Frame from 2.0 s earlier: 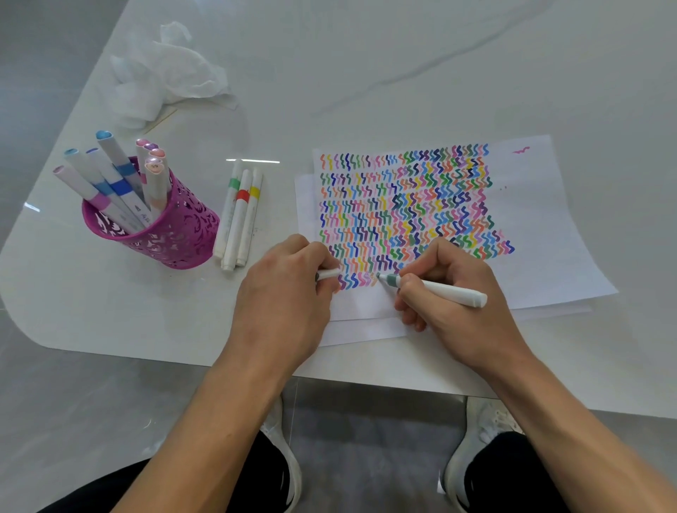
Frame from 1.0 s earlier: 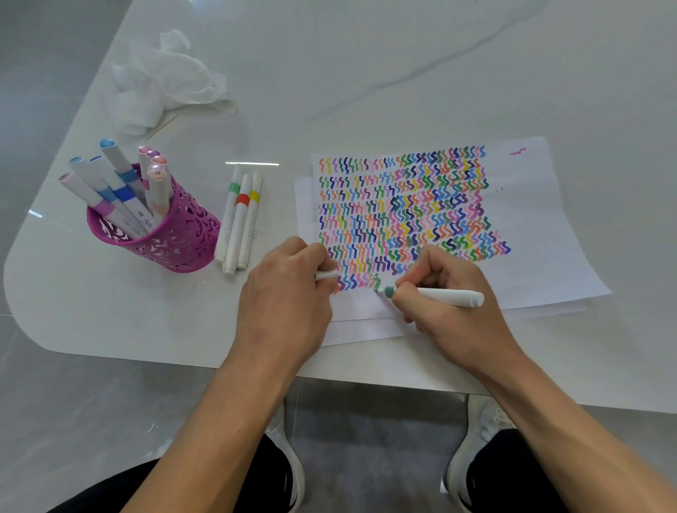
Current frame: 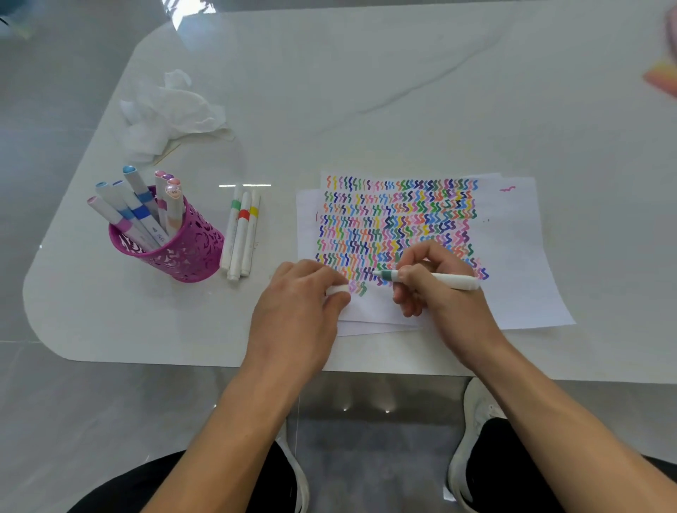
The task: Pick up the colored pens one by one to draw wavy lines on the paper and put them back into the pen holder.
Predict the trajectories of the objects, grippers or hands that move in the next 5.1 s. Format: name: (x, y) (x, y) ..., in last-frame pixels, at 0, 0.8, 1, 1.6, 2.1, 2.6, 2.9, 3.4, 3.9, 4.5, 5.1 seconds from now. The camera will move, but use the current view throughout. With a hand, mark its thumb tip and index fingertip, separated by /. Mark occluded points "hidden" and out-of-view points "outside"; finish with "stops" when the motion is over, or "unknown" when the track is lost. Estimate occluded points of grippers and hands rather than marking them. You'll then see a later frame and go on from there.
white marker with gray-green band: (427, 279) (420, 280) (421, 278) (425, 273) (429, 268) (402, 268) (388, 270) (260, 233) (103, 220) (155, 216) (158, 218)
paper sheet with colorful wavy lines: (434, 248) (429, 249) (424, 248) (419, 249) stops
left hand: (344, 288)/(345, 278) (338, 287)/(335, 277) (334, 281)/(331, 271) (337, 265)/(339, 250) (347, 278)/(363, 265) (346, 286)/(358, 272) (337, 286)/(343, 271) (244, 235)/(232, 221) (87, 212)/(48, 188) (169, 217)/(150, 197) (250, 240)/(238, 210)
right hand: (401, 271)/(400, 273) (391, 274)/(391, 272) (394, 274)/(392, 274) (392, 269)/(393, 264) (399, 260)/(393, 263) (380, 264)/(386, 270) (369, 262)/(370, 273) (365, 252)/(366, 260) (377, 262)/(376, 280) (375, 265)/(374, 281) (372, 263)/(374, 275)

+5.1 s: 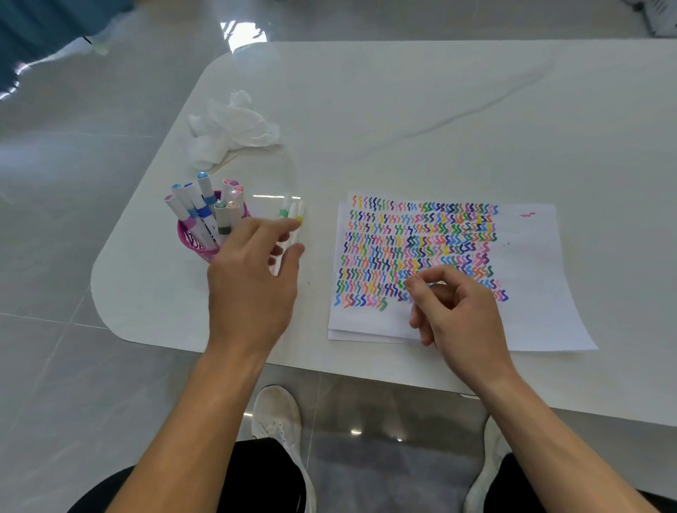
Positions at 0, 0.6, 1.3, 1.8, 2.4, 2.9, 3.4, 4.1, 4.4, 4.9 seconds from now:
white marker with red band: (291, 237) (291, 237) (344, 236) (433, 264) (440, 297) (459, 303) (475, 291) (454, 290) (455, 305) (446, 307)
left hand: (300, 246)/(293, 217) (289, 268)/(276, 247) (325, 260)/(322, 249) (399, 307)/(406, 301) (401, 291)/(410, 275) (409, 297)/(417, 288) (402, 282)/(402, 273) (377, 295)/(378, 284) (380, 293)/(383, 281) (379, 294)/(377, 272)
right hand: (410, 277)/(411, 289) (420, 277)/(420, 285) (411, 279)/(414, 287) (420, 264)/(415, 286) (426, 307)/(428, 307) (421, 297)/(439, 314) (445, 290)/(451, 280) (422, 294)/(427, 285) (420, 296)/(428, 294) (413, 300)/(429, 306)

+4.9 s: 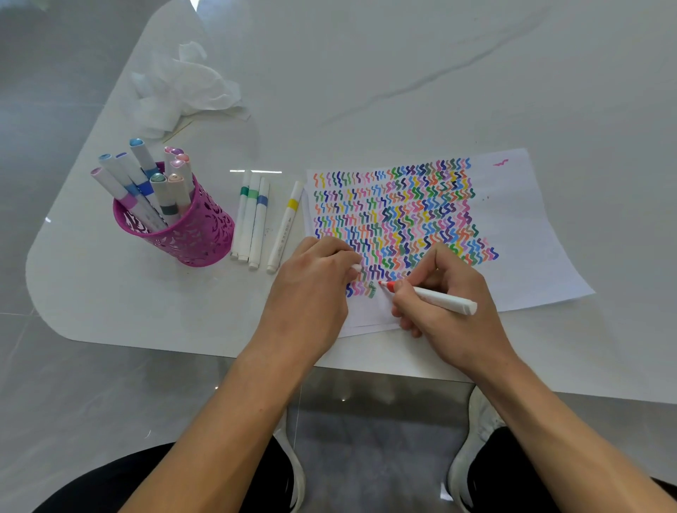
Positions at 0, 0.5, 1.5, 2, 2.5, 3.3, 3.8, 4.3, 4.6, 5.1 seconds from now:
white marker with red band: (431, 296) (433, 298) (453, 251) (452, 250) (436, 247) (412, 233) (222, 186) (111, 163) (161, 185) (177, 192)
left hand: (358, 277)/(355, 252) (358, 278)/(354, 251) (365, 243)/(371, 229) (366, 246)/(373, 234) (372, 256)/(386, 255) (365, 244)/(373, 241) (169, 144)/(180, 154) (55, 138)/(71, 125) (146, 170)/(153, 168) (191, 184)/(159, 159)
right hand: (394, 283)/(412, 289) (393, 287)/(417, 294) (419, 244)/(412, 236) (429, 234)/(411, 233) (419, 237)/(415, 247) (417, 229)/(406, 233) (412, 234)/(414, 226) (411, 237)/(409, 228) (407, 239)/(405, 229) (406, 241)/(403, 230)

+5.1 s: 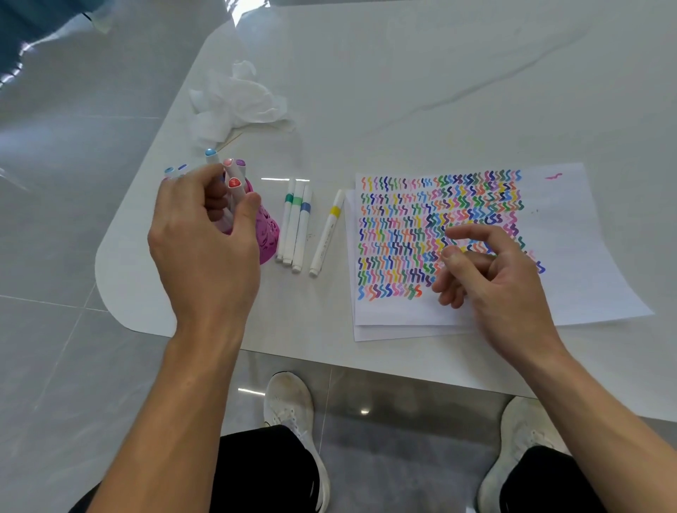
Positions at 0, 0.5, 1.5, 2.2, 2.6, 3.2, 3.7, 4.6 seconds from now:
white marker with yellow band: (327, 233) (327, 233) (412, 229) (436, 271) (450, 286) (456, 289) (463, 292) (448, 277)
left hand: (251, 191)/(224, 168) (315, 212)/(309, 194) (401, 260)/(400, 234) (425, 258)/(422, 233) (416, 264)/(427, 262) (417, 263)/(428, 261) (415, 258)/(426, 258) (400, 260)/(397, 257)
right hand: (448, 249)/(445, 238) (449, 250)/(446, 237) (438, 251)/(430, 243) (427, 272)/(416, 248) (420, 277)/(423, 289) (420, 279)/(463, 306) (420, 278)/(476, 311) (442, 284)/(451, 257)

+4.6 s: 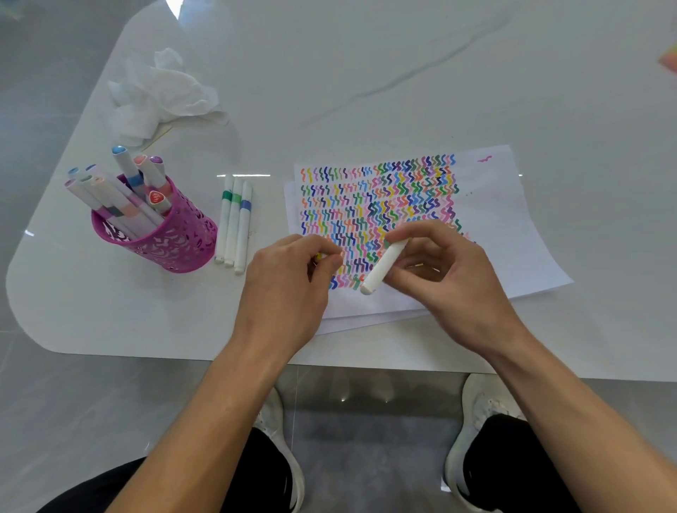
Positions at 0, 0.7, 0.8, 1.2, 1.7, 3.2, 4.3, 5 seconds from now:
white marker with yellow band: (385, 264) (426, 287) (422, 287) (417, 289) (421, 292) (415, 239) (333, 204) (94, 183)
left hand: (339, 251)/(337, 249) (345, 270)/(336, 253) (344, 270)/(337, 252) (344, 269)/(335, 250) (347, 270)/(333, 250) (343, 248)/(362, 254) (282, 216)/(285, 202) (58, 165)/(14, 147)
right hand: (381, 272)/(386, 245) (389, 277)/(407, 279) (386, 275)/(407, 281) (382, 280)/(402, 283) (386, 284)/(406, 286) (401, 233)/(394, 234) (393, 226)/(380, 243) (403, 228)/(401, 242)

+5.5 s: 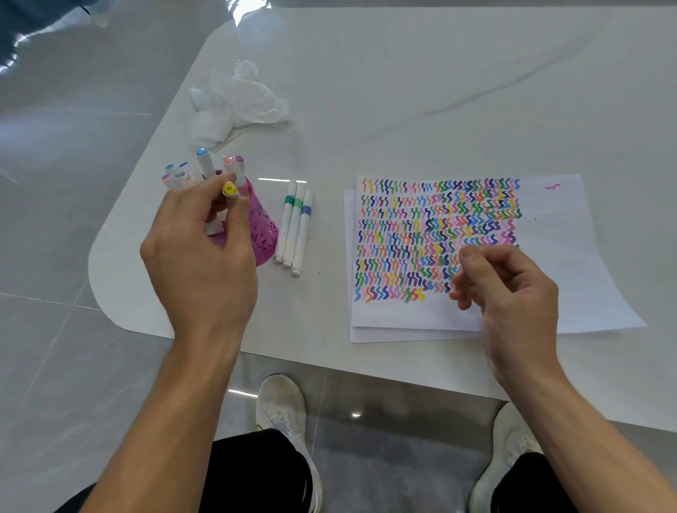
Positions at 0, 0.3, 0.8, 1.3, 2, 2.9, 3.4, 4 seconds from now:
white marker with blue band: (301, 232) (301, 232) (301, 232) (308, 225) (342, 244) (460, 271) (453, 296) (464, 303)
left hand: (237, 190)/(231, 176) (251, 210)/(237, 179) (290, 206)/(288, 184) (308, 266)/(304, 244) (335, 263)/(323, 246) (424, 284)/(421, 265) (415, 283)/(421, 272) (402, 284)/(411, 277)
right hand: (466, 250)/(464, 263) (465, 248)/(463, 262) (467, 250)/(463, 264) (466, 251)/(463, 265) (459, 256)/(458, 269) (453, 257)/(446, 245) (416, 294)/(418, 280) (417, 295)/(455, 320)

